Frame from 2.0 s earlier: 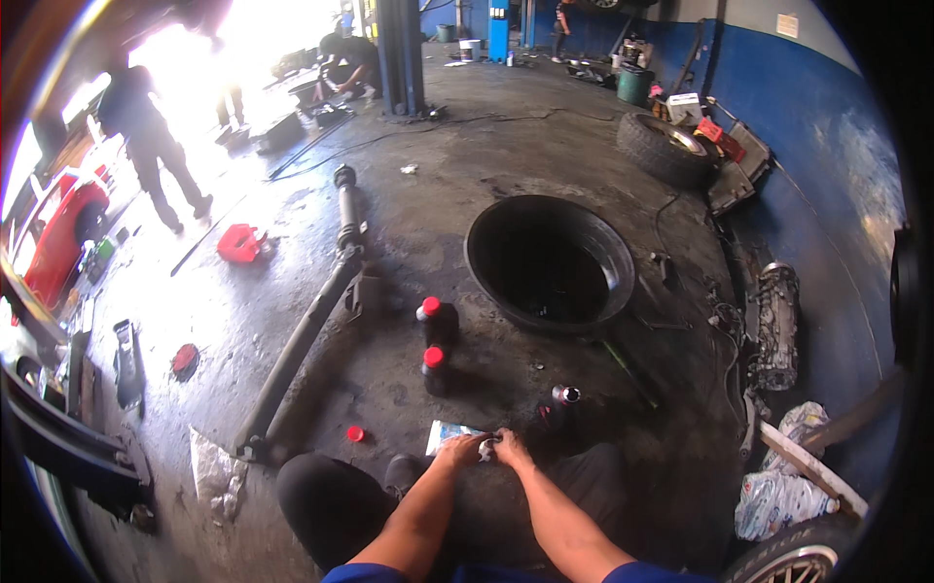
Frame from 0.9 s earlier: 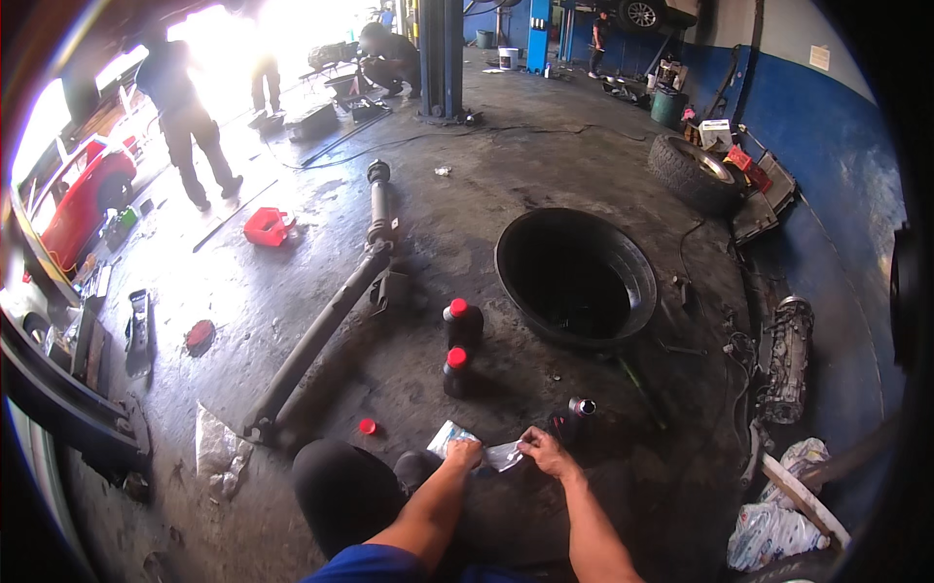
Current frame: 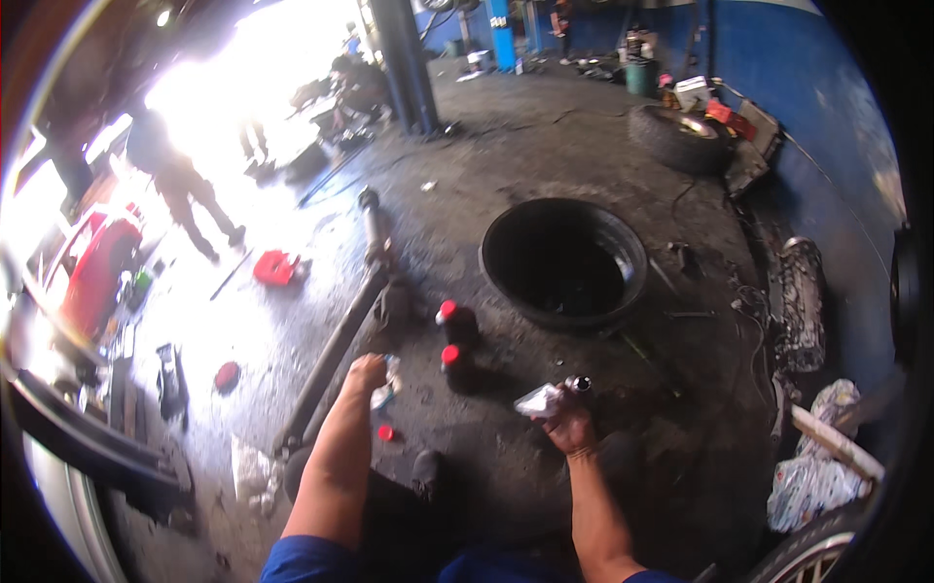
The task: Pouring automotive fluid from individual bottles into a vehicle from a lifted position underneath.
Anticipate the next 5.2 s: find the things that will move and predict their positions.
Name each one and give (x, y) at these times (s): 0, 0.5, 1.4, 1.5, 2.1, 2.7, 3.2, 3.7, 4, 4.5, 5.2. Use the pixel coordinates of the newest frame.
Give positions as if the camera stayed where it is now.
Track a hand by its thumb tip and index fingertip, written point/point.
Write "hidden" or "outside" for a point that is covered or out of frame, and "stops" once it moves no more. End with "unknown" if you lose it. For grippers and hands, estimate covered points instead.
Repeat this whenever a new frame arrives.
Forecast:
clear plastic bag: (539, 401) (520, 380) (492, 351) (477, 365) (481, 366) (503, 369) (483, 367) (466, 380) (363, 278) (368, 344) (406, 325)
left hand: (385, 377)/(385, 370) (493, 327)/(503, 332) (492, 343)/(493, 347) (491, 342)/(490, 344) (462, 352)/(449, 357) (376, 401)/(370, 396) (455, 328)/(449, 309) (446, 342)/(448, 338) (342, 283)/(342, 278) (342, 329)/(346, 330) (354, 306)/(368, 306)
right hand: (573, 395)/(562, 383) (538, 379)/(533, 357) (564, 334)/(539, 337) (526, 335)/(511, 343) (520, 365)/(514, 366) (547, 362)/(541, 364) (515, 366)/(514, 353) (516, 347)/(496, 343) (497, 360)/(488, 364) (407, 358)/(413, 339) (431, 325)/(430, 331)

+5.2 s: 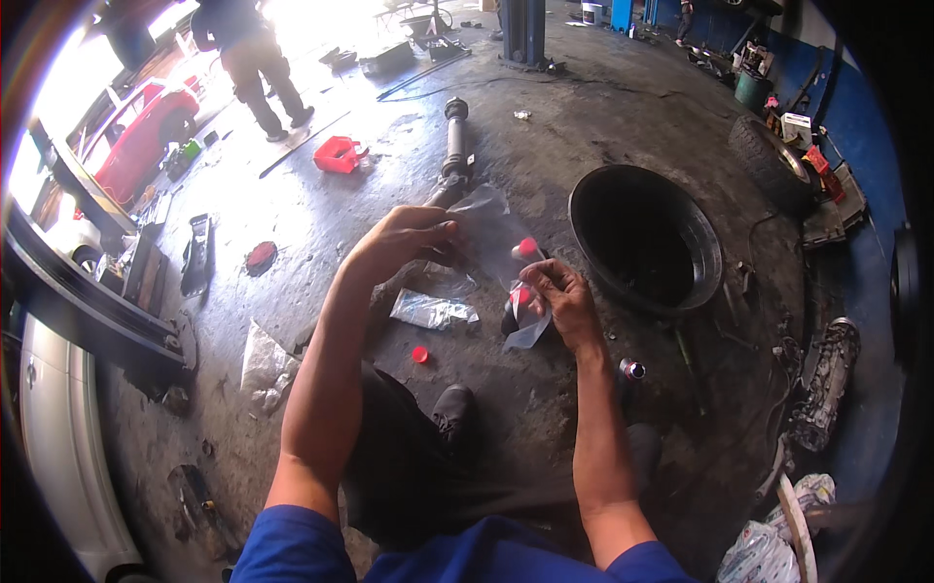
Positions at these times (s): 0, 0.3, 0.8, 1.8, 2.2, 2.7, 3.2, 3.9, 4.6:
clear plastic bag: (504, 262) (513, 275) (541, 281) (572, 250) (551, 267) (559, 286) (605, 375) (537, 285) (526, 287)
uncapped black oil bottle: (625, 379) (625, 379) (625, 379) (625, 379) (625, 379) (625, 379) (625, 379) (620, 380) (604, 366)
left hand: (452, 225)/(463, 229) (472, 217)/(476, 226) (536, 283)/(526, 274) (564, 287)/(558, 283) (547, 258)/(550, 260) (561, 254)/(551, 261) (593, 381)/(577, 351) (544, 242)/(532, 250) (540, 250)/(531, 247)
right hand: (529, 270)/(525, 276) (534, 277)/(529, 281) (541, 268)/(541, 268) (587, 283)/(575, 278) (576, 288)/(568, 290) (593, 274)/(589, 277) (618, 387)/(653, 377) (602, 393)/(645, 371) (590, 378)/(618, 351)

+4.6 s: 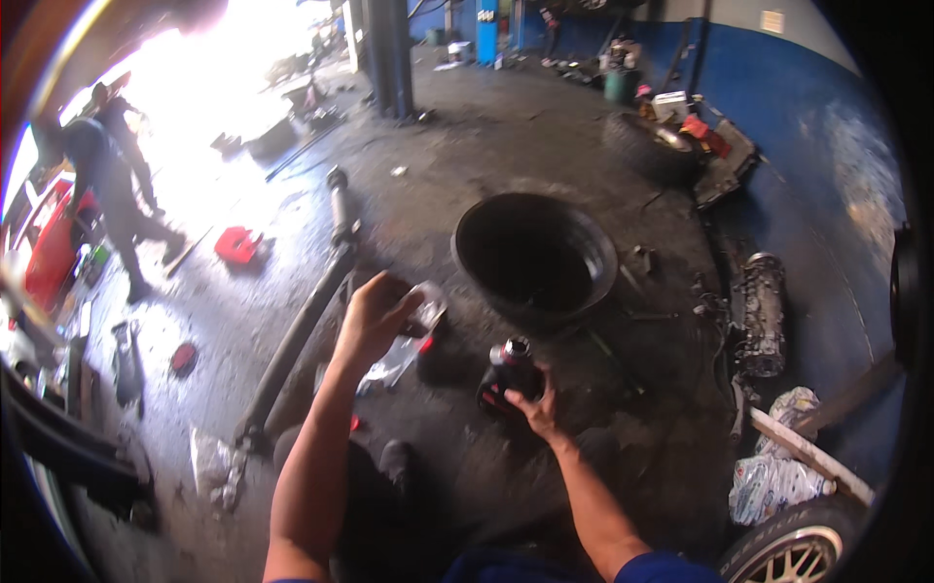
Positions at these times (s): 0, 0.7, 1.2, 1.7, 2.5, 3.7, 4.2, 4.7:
clear plastic bag: (410, 329) (419, 304) (448, 323) (456, 329) (434, 423) (428, 388) (384, 357) (339, 323)
uncapped black oil bottle: (512, 379) (451, 402) (462, 411) (461, 416) (374, 475) (371, 442) (406, 387) (386, 375)
left hand: (414, 294)/(406, 293) (429, 333)/(432, 325) (437, 332)/(438, 323) (442, 344)/(447, 337) (412, 399)/(414, 394) (397, 362)/(394, 358) (364, 341)/(364, 340) (320, 295)/(319, 290)
right hand: (506, 394)/(525, 363) (454, 407)/(452, 340) (469, 395)/(470, 344) (468, 393)/(469, 353) (431, 434)/(410, 430) (412, 406)/(403, 391) (399, 398)/(405, 351) (381, 388)/(394, 354)

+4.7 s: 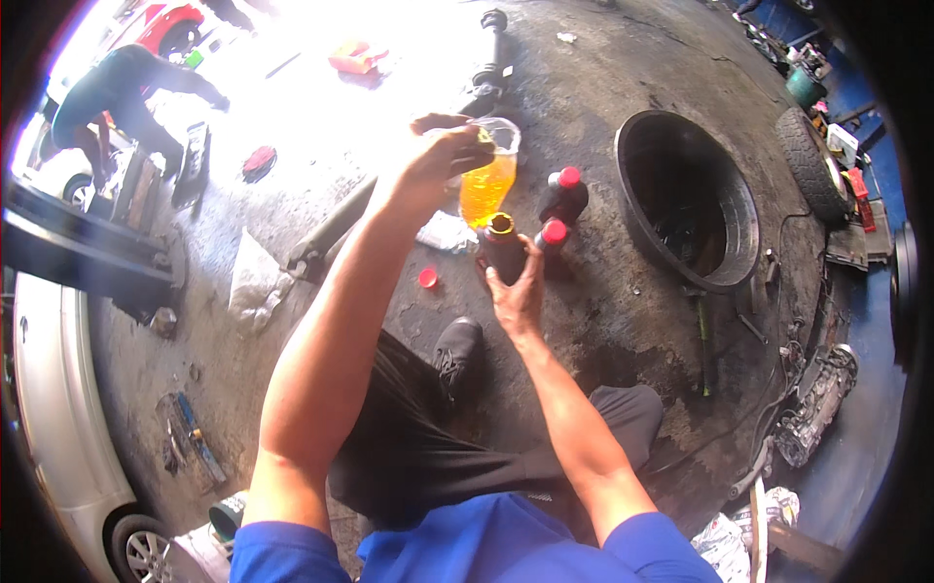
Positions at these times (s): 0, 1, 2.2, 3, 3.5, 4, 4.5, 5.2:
clear plastic bag: (487, 175) (426, 156) (846, 390) hidden hidden hidden hidden hidden
uncapped black oil bottle: (502, 252) hidden (569, 174) stops
left hand: (477, 130)/(473, 123) (405, 116)/(401, 112) (801, 288)/(802, 267) unknown
right hand: (491, 266)/(524, 234) (478, 151)/(490, 129) unknown

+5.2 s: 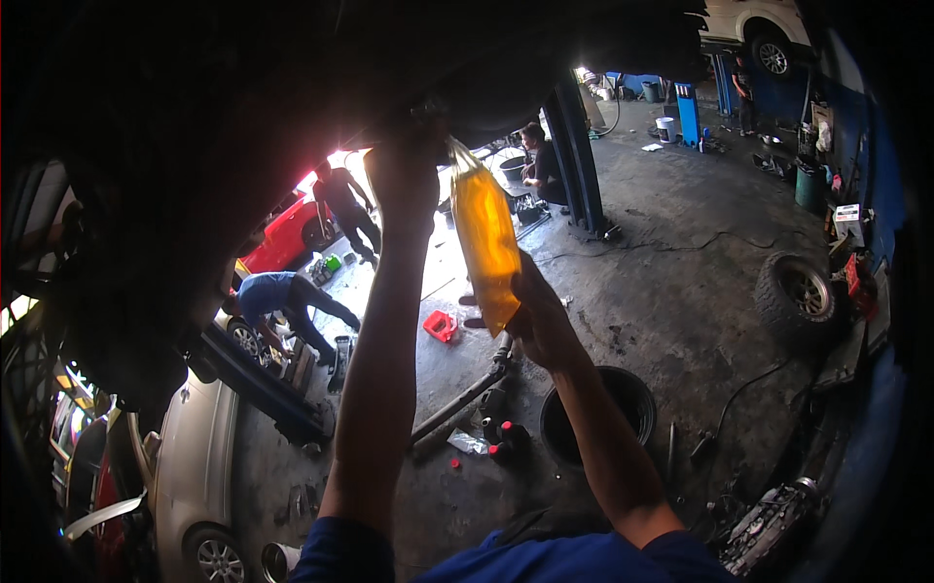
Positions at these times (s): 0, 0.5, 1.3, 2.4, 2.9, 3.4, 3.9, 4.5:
clear plastic bag: (485, 238) (481, 202) (495, 204) (490, 204) (485, 200) (490, 199) (478, 173) (443, 154)
left hand: (444, 126)/(444, 117) (440, 92)/(426, 86) (463, 90)/(446, 79) (454, 96)/(444, 91) (450, 84)/(441, 78) (460, 94)/(454, 93) (440, 94)/(437, 84) (455, 77)/(452, 83)
right hand: (516, 273)/(493, 247) (495, 227)/(486, 202) (500, 227)/(492, 205) (498, 228)/(484, 206) (499, 208)/(481, 196) (501, 207)/(482, 197) (483, 181)/(470, 176) (436, 144)/(418, 180)

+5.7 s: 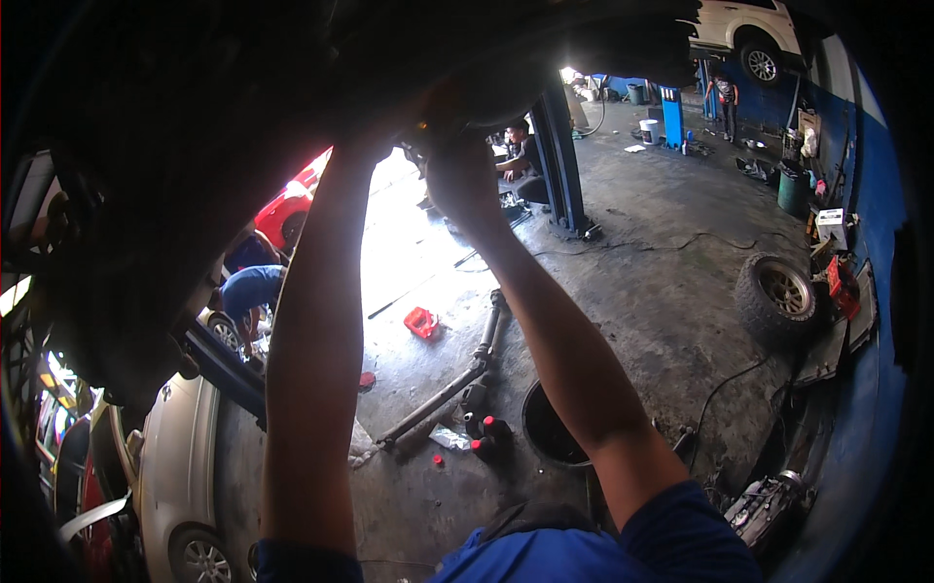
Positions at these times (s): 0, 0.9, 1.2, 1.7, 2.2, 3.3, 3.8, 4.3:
clear plastic bag: (432, 124) hidden hidden hidden (446, 139) (463, 130) (460, 153) (459, 154)
left hand: (396, 75)/(384, 83) (358, 91)/(361, 91) (366, 91)/(369, 89) (393, 74)/(395, 71) (385, 95)/(387, 87) (439, 143)/(425, 125) (458, 201)/(444, 179) (445, 184)/(448, 170)
right hand: (422, 148)/(426, 122) (402, 114)/(407, 95) (414, 105)/(415, 86) (439, 103)/(434, 97) (430, 115)/(423, 111) (460, 115)/(450, 113) (455, 177)/(442, 154) (470, 164)/(429, 184)

